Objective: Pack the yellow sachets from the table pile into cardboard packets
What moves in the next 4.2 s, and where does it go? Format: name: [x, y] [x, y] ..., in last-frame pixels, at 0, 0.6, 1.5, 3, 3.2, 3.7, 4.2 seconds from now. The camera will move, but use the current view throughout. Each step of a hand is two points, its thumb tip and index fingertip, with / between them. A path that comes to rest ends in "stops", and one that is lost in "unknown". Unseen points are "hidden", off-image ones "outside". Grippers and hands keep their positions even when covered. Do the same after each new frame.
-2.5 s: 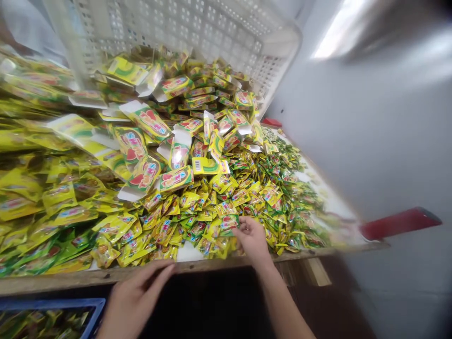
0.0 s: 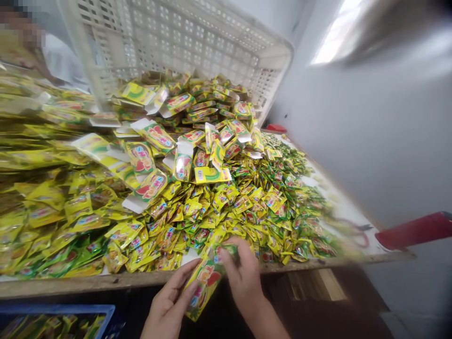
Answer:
yellow-green cardboard packet: [202, 289] [208, 321] [204, 330] [207, 326] [210, 327] hidden hidden
bunch of yellow and green sachets: [222, 252] [215, 293] [209, 314] hidden hidden hidden hidden
bunch of yellow and green sachets: hidden hidden hidden hidden hidden [258, 233] [244, 239]
left hand: [196, 281]/[199, 261] [212, 326]/[220, 291] [205, 308]/[216, 289] unknown
right hand: [226, 251]/[223, 247] [215, 300]/[204, 304] [218, 312]/[212, 305] [218, 331]/[212, 318] [220, 316]/[216, 307] [252, 237]/[259, 222] [248, 234]/[252, 236]

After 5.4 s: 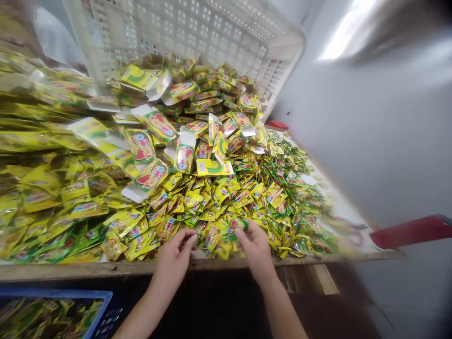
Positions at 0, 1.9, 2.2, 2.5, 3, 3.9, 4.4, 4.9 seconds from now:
yellow-green cardboard packet: [148, 180] [185, 288] [192, 312] [187, 319] [195, 328] [194, 336] [194, 335] [193, 332]
bunch of yellow and green sachets: [232, 235] [226, 242] [209, 284] [203, 278] [202, 295] [197, 325] [196, 320] hidden
left hand: [202, 238]/[202, 236] [199, 278]/[199, 248] [205, 300]/[203, 274] [203, 314]/[206, 289] [203, 322]/[212, 299] [208, 338]/[211, 296] [205, 336]/[206, 304] [201, 331]/[205, 306]
right hand: [232, 230]/[231, 230] [226, 244]/[226, 246] [212, 288]/[216, 297] [203, 289]/[208, 290] [202, 304]/[201, 292] outside [196, 333]/[197, 323] [208, 296]/[206, 285]

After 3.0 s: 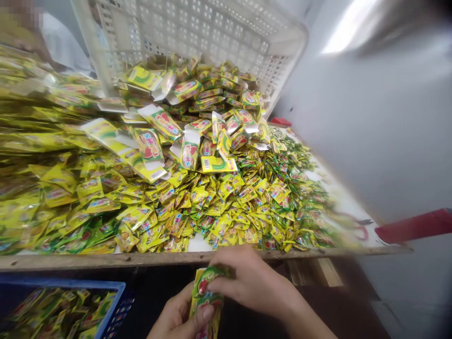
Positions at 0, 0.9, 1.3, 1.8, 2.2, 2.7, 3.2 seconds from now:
yellow-green cardboard packet: [205, 311] [204, 319] [204, 317] [204, 315] [206, 314] [205, 317] [206, 323]
bunch of yellow and green sachets: [210, 281] [207, 308] [205, 304] hidden hidden hidden hidden
left hand: [213, 306]/[220, 286] [217, 321]/[219, 284] [214, 319]/[214, 291] [210, 314]/[213, 292] unknown
right hand: [211, 289]/[210, 279] outside/[203, 323] [206, 316]/[207, 307] [216, 282]/[214, 273] [210, 295]/[205, 285] [213, 286]/[211, 285] [217, 298]/[215, 292]

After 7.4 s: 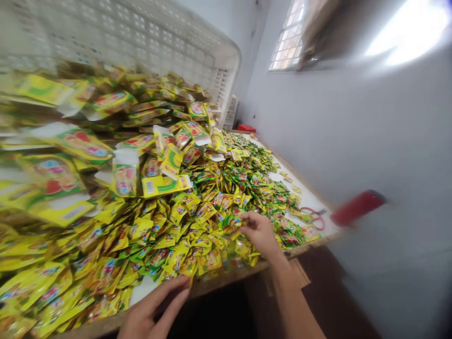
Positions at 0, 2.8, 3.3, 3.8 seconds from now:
yellow-green cardboard packet: [166, 185] hidden hidden outside

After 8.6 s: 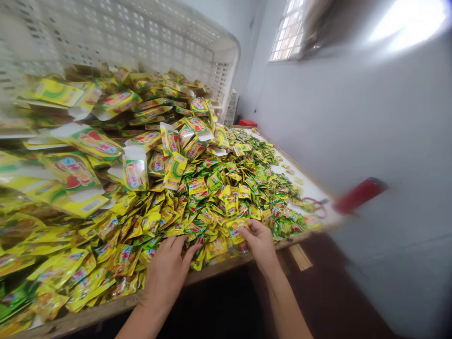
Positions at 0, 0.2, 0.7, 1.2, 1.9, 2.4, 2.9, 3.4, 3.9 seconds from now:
yellow-green cardboard packet: [73, 173] [73, 173] [73, 173] [73, 173] [73, 173] [56, 180] [101, 201] [172, 276] [176, 287]
bunch of yellow and green sachets: [237, 231] [235, 232] [194, 242] [195, 248] [179, 259] [179, 259] [178, 259] [178, 259] [187, 274]
left hand: [196, 242]/[189, 236] [189, 236]/[184, 226] [176, 245]/[174, 242] [175, 253]/[174, 251] [175, 266]/[178, 258] [68, 195]/[90, 189] [94, 218]/[94, 202] [181, 276]/[174, 258] [182, 290]/[177, 269]
right hand: [241, 227]/[242, 229] [236, 231]/[236, 231] [198, 240]/[199, 240] [200, 244]/[203, 244] [176, 264]/[181, 258] unknown

